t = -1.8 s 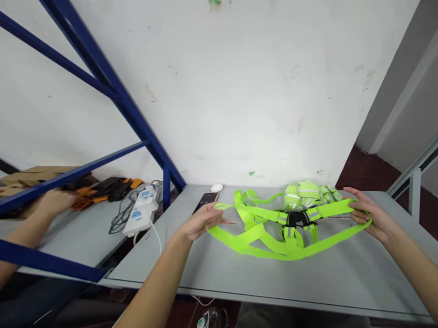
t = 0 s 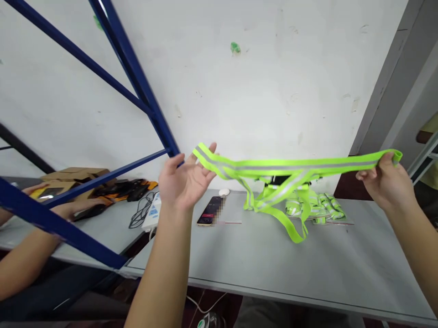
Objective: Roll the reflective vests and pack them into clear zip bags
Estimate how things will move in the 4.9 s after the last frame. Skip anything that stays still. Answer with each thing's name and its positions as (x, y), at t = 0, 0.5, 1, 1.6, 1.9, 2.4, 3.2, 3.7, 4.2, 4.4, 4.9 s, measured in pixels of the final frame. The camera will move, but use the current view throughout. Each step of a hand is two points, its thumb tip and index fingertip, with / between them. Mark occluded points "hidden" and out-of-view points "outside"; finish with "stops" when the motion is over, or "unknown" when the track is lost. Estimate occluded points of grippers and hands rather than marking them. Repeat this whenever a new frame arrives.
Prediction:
neon green reflective strap vest: (286, 180) (274, 205) (267, 201) (275, 215) (276, 218) (268, 215) (260, 207) (262, 163) (269, 233) (272, 237) (280, 240)
left hand: (186, 154)/(196, 142) (223, 172)/(221, 169) (229, 173)/(228, 169) (254, 193)/(246, 184) (258, 215)/(254, 206) (237, 191)/(241, 192) (205, 190)/(219, 193) (190, 153)/(204, 144) (214, 239)/(209, 239) (219, 240)/(215, 242) (279, 253)/(276, 231)
right hand: (381, 150)/(373, 164) (335, 172)/(342, 184) (315, 167)/(322, 176) (318, 169)/(320, 179) (317, 167)/(320, 182) (297, 203)/(301, 199) (321, 188)/(321, 196) (331, 149)/(321, 144) (330, 222)/(334, 228) (333, 228)/(338, 233) (305, 231)/(307, 222)

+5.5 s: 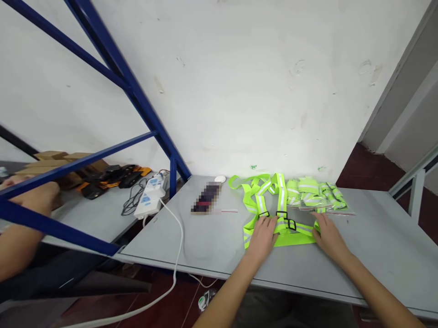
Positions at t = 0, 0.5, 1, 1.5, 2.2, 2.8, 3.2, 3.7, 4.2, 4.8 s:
neon green reflective strap vest: (274, 211) (272, 218) (270, 217) (268, 214) (265, 213) (269, 214) (267, 207) (269, 213) (270, 218) (263, 209)
left hand: (274, 235)/(281, 219) (278, 250)/(281, 237) (281, 239)/(280, 228) (288, 243)/(285, 225) (288, 253)/(292, 231) (294, 257)/(293, 231) (298, 258)/(302, 238) (265, 237)/(260, 222) (258, 244)/(265, 223) (240, 215)/(240, 210)
right hand: (316, 229)/(310, 215) (293, 250)/(286, 240) (293, 249)/(286, 244) (292, 253)/(280, 236) (294, 251)/(283, 234) (323, 237)/(313, 231) (282, 226)/(276, 227) (269, 224)/(272, 231) (277, 235)/(267, 227) (276, 237)/(262, 230)

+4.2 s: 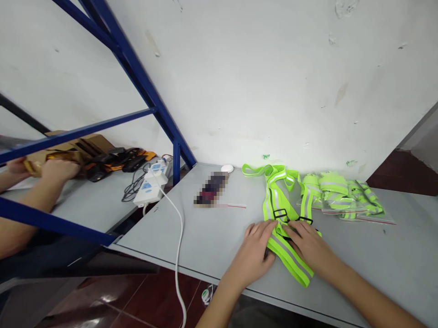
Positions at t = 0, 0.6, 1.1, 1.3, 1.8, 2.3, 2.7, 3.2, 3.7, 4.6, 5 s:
neon green reflective strap vest: (286, 219) (278, 207) (282, 204) (283, 203) (285, 205) (285, 207) (283, 204) (275, 212) (277, 211) (298, 240) (313, 234)
left hand: (272, 249)/(281, 224) (251, 213)/(250, 206) (288, 233)/(291, 222) (287, 234)/(293, 218) (272, 237)/(285, 215) (272, 245)/(285, 232) (291, 242)/(292, 228) (283, 262)/(295, 248) (284, 261)/(294, 249) (267, 194)/(266, 190) (253, 174)/(250, 171)
right hand: (293, 239)/(282, 228) (292, 241)/(276, 231) (308, 242)/(298, 236) (310, 232)/(298, 227) (320, 243)/(305, 236) (299, 255)/(305, 238) (296, 248)/(303, 239) (307, 251)/(305, 247) (301, 251)/(296, 245) (349, 265)/(330, 255) (370, 269)/(352, 255)

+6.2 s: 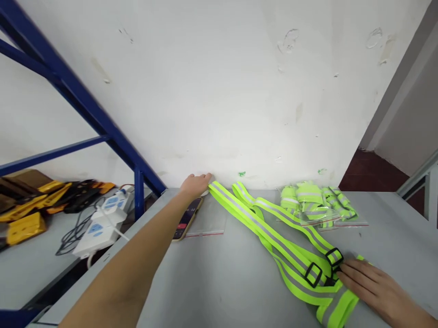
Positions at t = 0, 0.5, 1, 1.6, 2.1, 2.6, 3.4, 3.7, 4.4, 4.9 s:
neon green reflective strap vest: (294, 253) (287, 256) (300, 252) (294, 248) (277, 251) (256, 254) (255, 254) (261, 264) (263, 251) (270, 240)
left hand: (211, 188)/(211, 184) (264, 221)/(272, 207) (254, 205)/(249, 207) (271, 213)/(273, 206) (282, 242)/(286, 223) (258, 222)/(266, 224) (260, 286)/(257, 257) (245, 244)/(248, 252) (269, 293)/(268, 265) (264, 251)/(267, 239)
right hand: (359, 294)/(336, 279) (338, 287)/(317, 277) (370, 292)/(347, 277) (354, 276)/(335, 262) (328, 267)/(314, 262) (286, 270)/(292, 275) (266, 270)/(272, 261) (267, 275)/(279, 265) (270, 255)/(275, 261) (272, 247)/(276, 239)

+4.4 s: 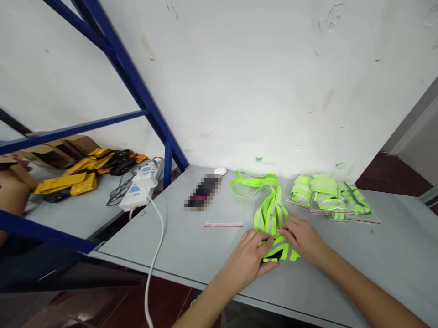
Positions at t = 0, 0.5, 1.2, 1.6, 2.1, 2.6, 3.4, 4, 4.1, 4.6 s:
neon green reflective strap vest: (274, 228) (280, 221) (284, 215) (283, 216) (286, 223) (285, 220) (280, 214) (279, 219) (278, 220) (283, 225)
left hand: (276, 263)/(277, 240) (275, 228)/(278, 219) (273, 230)/(283, 216) (274, 227)/(281, 215) (274, 235)/(286, 222) (272, 232)/(284, 220) (272, 225)/(280, 215) (273, 238)/(278, 223) (274, 239)/(278, 223) (282, 241)/(281, 240)
right hand: (280, 231)/(283, 238) (282, 226)/(285, 221) (302, 227)/(299, 222) (296, 228)/(294, 219) (298, 226)/(299, 233) (297, 224)/(303, 232) (288, 239)/(286, 229) (293, 241)/(282, 237) (292, 241)/(283, 239) (300, 242)/(291, 237)

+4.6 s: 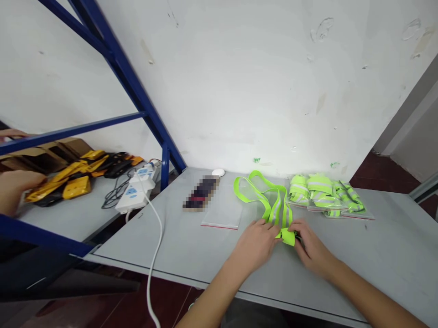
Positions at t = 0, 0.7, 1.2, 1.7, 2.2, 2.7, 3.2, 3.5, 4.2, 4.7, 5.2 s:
neon green reflective strap vest: (281, 222) (284, 228) (280, 222) (269, 221) (265, 229) (264, 226) (265, 229) (266, 234) (264, 228) (266, 219) (269, 218)
left hand: (280, 238)/(279, 237) (285, 249)/(283, 238) (280, 244)/(283, 234) (265, 216)/(269, 219) (258, 213)/(265, 211) (251, 185)/(256, 178) (253, 183)/(258, 172) (269, 196)/(272, 192) (277, 210)/(279, 196) (274, 218)/(266, 221) (254, 203)/(259, 209)
right hand: (297, 238)/(289, 233) (291, 223)/(293, 230) (281, 246)/(286, 236) (273, 221)/(275, 216) (270, 252)/(268, 226) (270, 253)/(270, 229) (273, 253)/(271, 231) (272, 256)/(272, 235) (269, 249)/(267, 233) (272, 220)/(275, 209) (270, 233)/(270, 211)

